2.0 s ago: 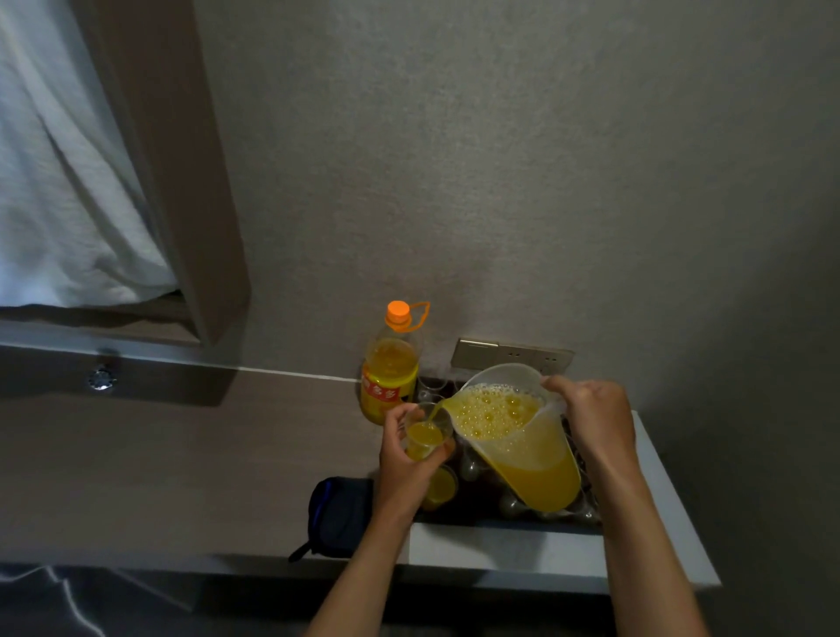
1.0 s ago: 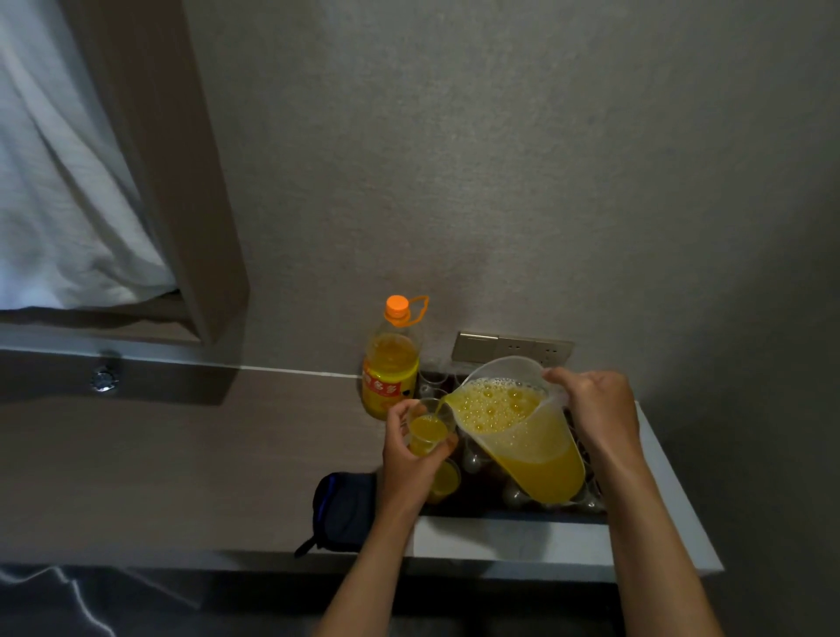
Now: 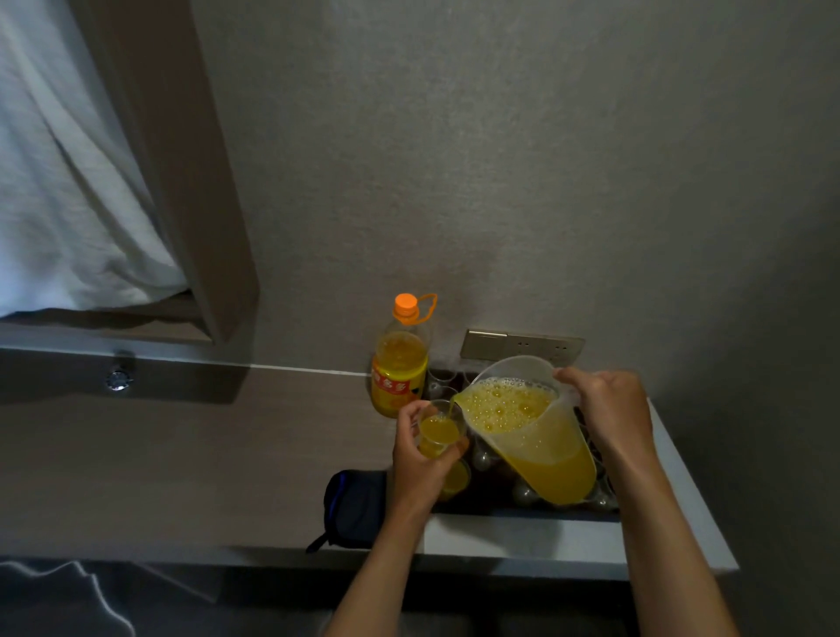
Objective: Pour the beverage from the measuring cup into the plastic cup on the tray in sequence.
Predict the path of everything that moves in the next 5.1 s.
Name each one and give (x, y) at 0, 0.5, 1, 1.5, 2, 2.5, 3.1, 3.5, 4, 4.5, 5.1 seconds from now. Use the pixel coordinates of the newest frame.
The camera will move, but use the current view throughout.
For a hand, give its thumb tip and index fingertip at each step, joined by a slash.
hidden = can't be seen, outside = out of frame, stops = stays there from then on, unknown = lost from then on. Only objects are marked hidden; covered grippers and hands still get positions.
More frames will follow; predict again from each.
translucent plastic measuring jug: (529, 428) (530, 429) (532, 431) (532, 433) (530, 434) (531, 434) (530, 435) (528, 430) (547, 410) (590, 398) (603, 400)
small clear plastic cup: (440, 428) (442, 429) (444, 430) (444, 431) (444, 430) (444, 431) (445, 428) (450, 424) (469, 424) (503, 440) (515, 457)
left hand: (469, 443)/(433, 405) (471, 442)/(435, 405) (472, 446)/(439, 411) (474, 446)/(440, 409) (474, 446)/(439, 409) (475, 447)/(440, 411) (477, 442)/(441, 408) (479, 441)/(445, 407) (491, 443)/(461, 406) (516, 463)/(495, 423) (523, 485)/(509, 445)
right hand: (555, 364)/(565, 401) (556, 368)/(569, 407) (557, 370)/(573, 412) (555, 370)/(574, 413) (556, 372)/(570, 412) (555, 374)/(572, 414) (555, 376)/(570, 413) (559, 371)/(566, 412) (598, 368)/(585, 387) (647, 377)/(634, 393) (655, 386)/(648, 405)

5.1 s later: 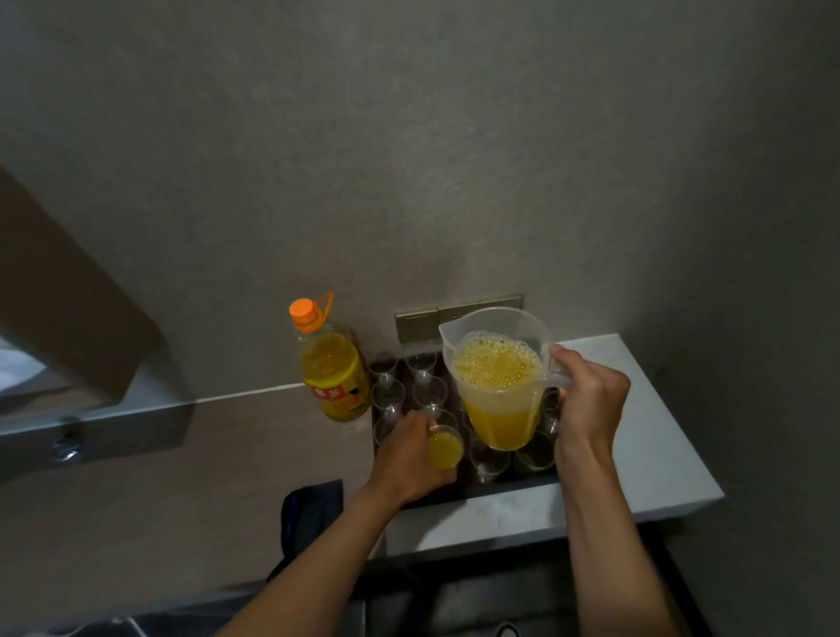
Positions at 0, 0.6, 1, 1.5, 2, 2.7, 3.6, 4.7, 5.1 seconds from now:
translucent plastic measuring jug: (499, 377) (512, 385) (523, 394) (527, 395) (540, 389) (563, 384) (564, 381) (481, 364) (503, 347)
small clear plastic cup: (442, 448) (445, 463) (445, 468) (445, 467) hidden hidden (445, 468) stops
small clear plastic cup: (488, 460) (488, 460) (488, 460) (488, 460) (488, 460) (489, 460) (471, 388) (410, 361) (424, 356)
left hand: (458, 473)/(439, 433) (454, 487)/(441, 442) (456, 490)/(440, 449) (461, 490)/(440, 443) (490, 484)/(496, 423) (494, 477)/(496, 428) (497, 404)/(457, 355) (427, 372)/(387, 334) (448, 367)/(410, 328)
right hand: (554, 347)/(545, 373) (564, 358)/(554, 382) (576, 369)/(563, 391) (579, 370)/(569, 392) (594, 368)/(586, 388) (614, 363)/(611, 387) (613, 342)/(612, 371) (528, 303)/(537, 339) (529, 276)/(557, 314)

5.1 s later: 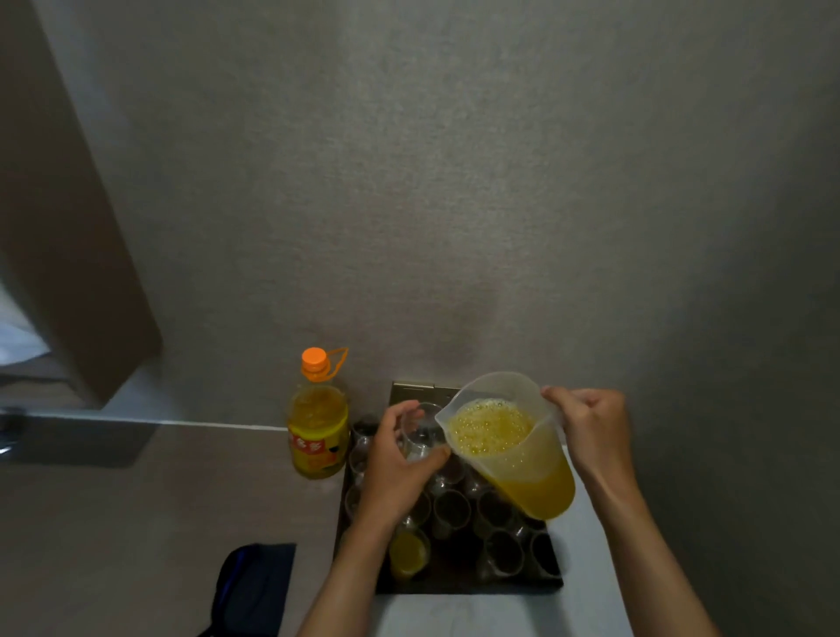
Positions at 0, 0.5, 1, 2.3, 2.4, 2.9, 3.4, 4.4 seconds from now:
translucent plastic measuring jug: (509, 443) (515, 439) (516, 440) (530, 426) (530, 424) (533, 418) stops
small clear plastic cup: (421, 432) (428, 439) (431, 447) (425, 458) (424, 458) stops
left hand: (449, 449)/(421, 404) (461, 452)/(427, 412) (466, 459)/(432, 417) (451, 474)/(421, 430) (449, 474)/(419, 431) (447, 477)/(418, 433) stops
right hand: (542, 384)/(564, 424) (541, 383)/(564, 426) (544, 382)/(574, 430) (558, 352)/(593, 402) (559, 350)/(595, 401) (563, 342)/(601, 392) (566, 338)/(605, 390) (565, 335)/(604, 386)

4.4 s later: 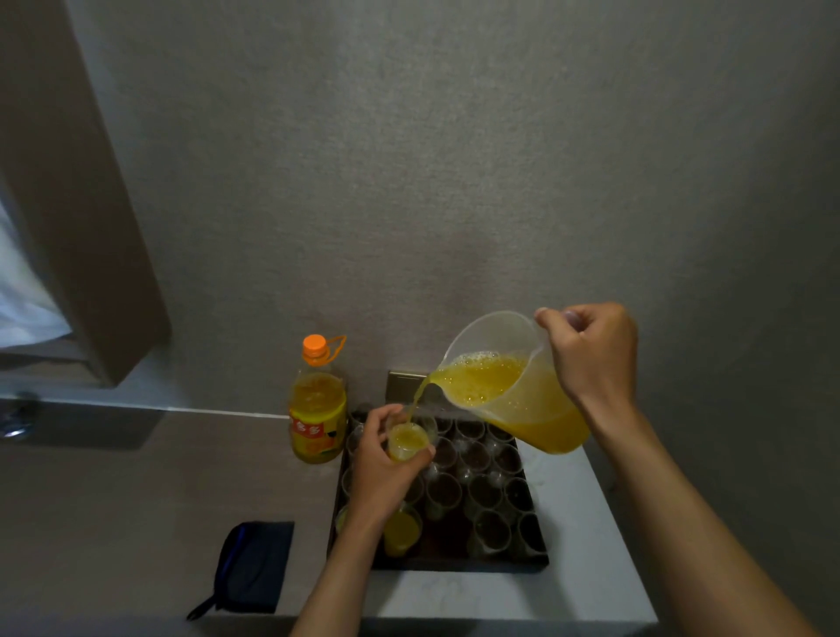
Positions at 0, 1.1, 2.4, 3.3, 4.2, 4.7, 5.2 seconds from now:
translucent plastic measuring jug: (512, 382) (510, 391) (514, 396) (512, 398) (503, 411) (496, 431) (517, 452)
small clear plastic cup: (409, 433) (408, 440) (409, 441) (407, 441) (408, 442) (410, 443) (428, 449)
left hand: (433, 451)/(406, 409) (431, 458)/(402, 414) (433, 460)/(404, 416) (432, 460)/(402, 415) (432, 460)/(404, 416) (434, 462)/(408, 417) (446, 473)/(426, 425)
right hand: (540, 312)/(572, 355) (540, 316)/(572, 361) (542, 321)/(574, 365) (538, 325)/(565, 367) (527, 341)/(551, 381) (529, 366)/(546, 409) (582, 414)/(574, 443)

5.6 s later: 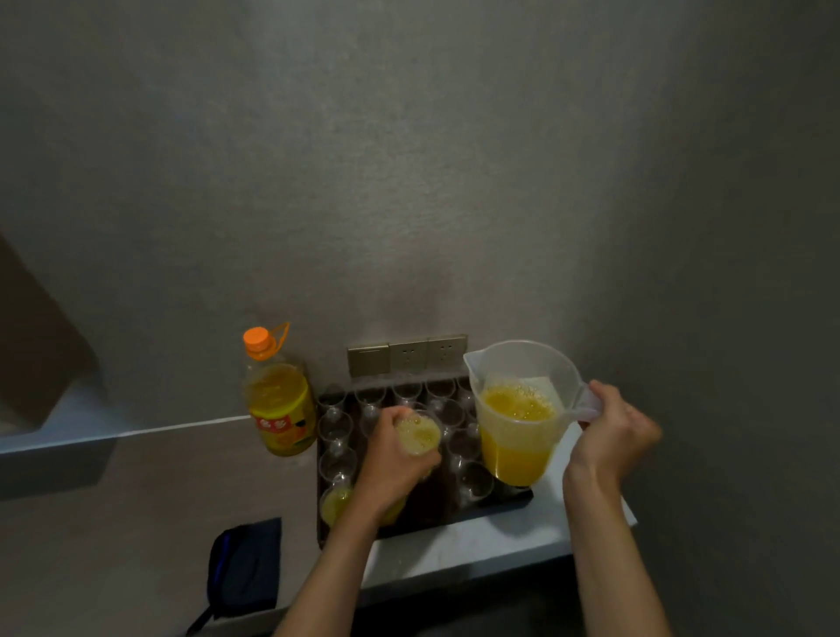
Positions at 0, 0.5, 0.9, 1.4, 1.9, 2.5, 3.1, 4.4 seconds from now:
translucent plastic measuring jug: (521, 410) (542, 410) (552, 409) (558, 404) (559, 408) (562, 412) (575, 418) (535, 381)
small clear plastic cup: (419, 433) (429, 456) (438, 473) (437, 489) (438, 489) (432, 492) stops
small clear plastic cup: (475, 482) (475, 482) (475, 482) (475, 482) (475, 482) (475, 482) (476, 484) (441, 371)
left hand: (438, 457)/(413, 412) (440, 487)/(420, 443) (444, 500)/(432, 452) (439, 510)/(440, 454) (441, 507)/(442, 453) (469, 494)/(478, 446) (470, 500)/(480, 454) (463, 380)/(429, 348)
right hand: (587, 384)/(580, 399) (608, 387)/(599, 402) (616, 392)/(612, 412) (625, 388)/(615, 403) (621, 391)/(606, 405) (626, 397)/(616, 418) (634, 405)/(625, 426) (591, 336)/(590, 364)

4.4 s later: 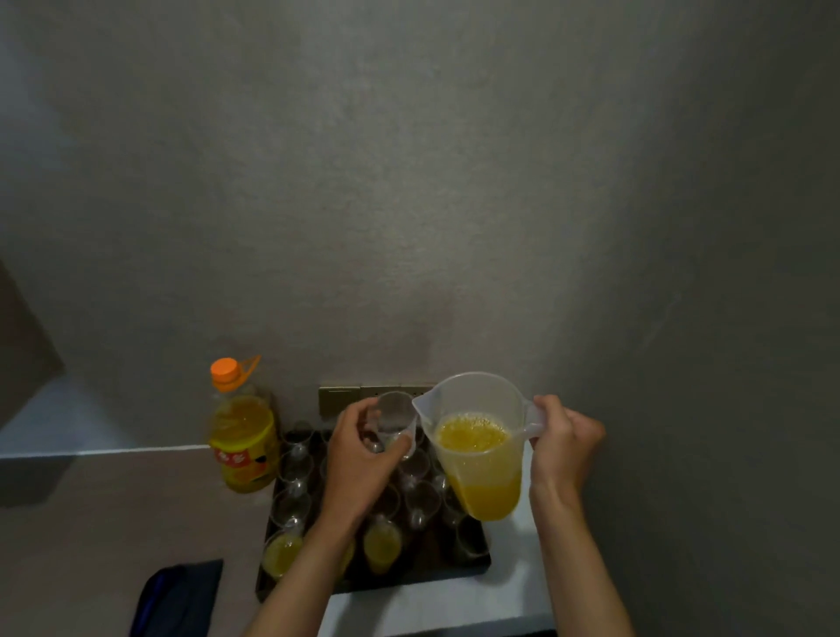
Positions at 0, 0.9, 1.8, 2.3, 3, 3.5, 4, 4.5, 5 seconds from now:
translucent plastic measuring jug: (476, 443) (452, 390) (438, 387) (443, 384) (447, 375) (453, 368) (455, 360) stops
small clear plastic cup: (392, 422) (368, 426) (361, 419) (364, 416) (365, 415) (363, 422) stops
left hand: (413, 433)/(383, 397) (391, 441)/(364, 402) (385, 428)/(354, 392) (389, 423)/(359, 388) (385, 422)/(358, 388) (386, 434)/(361, 400) (387, 440)/(359, 407) stops
right hand: (536, 402)/(530, 431) (481, 312)/(495, 344) (460, 312)/(473, 323) (457, 311)/(479, 335) (461, 299)/(483, 321) (469, 292)/(493, 314) (472, 279)/(496, 300) stops

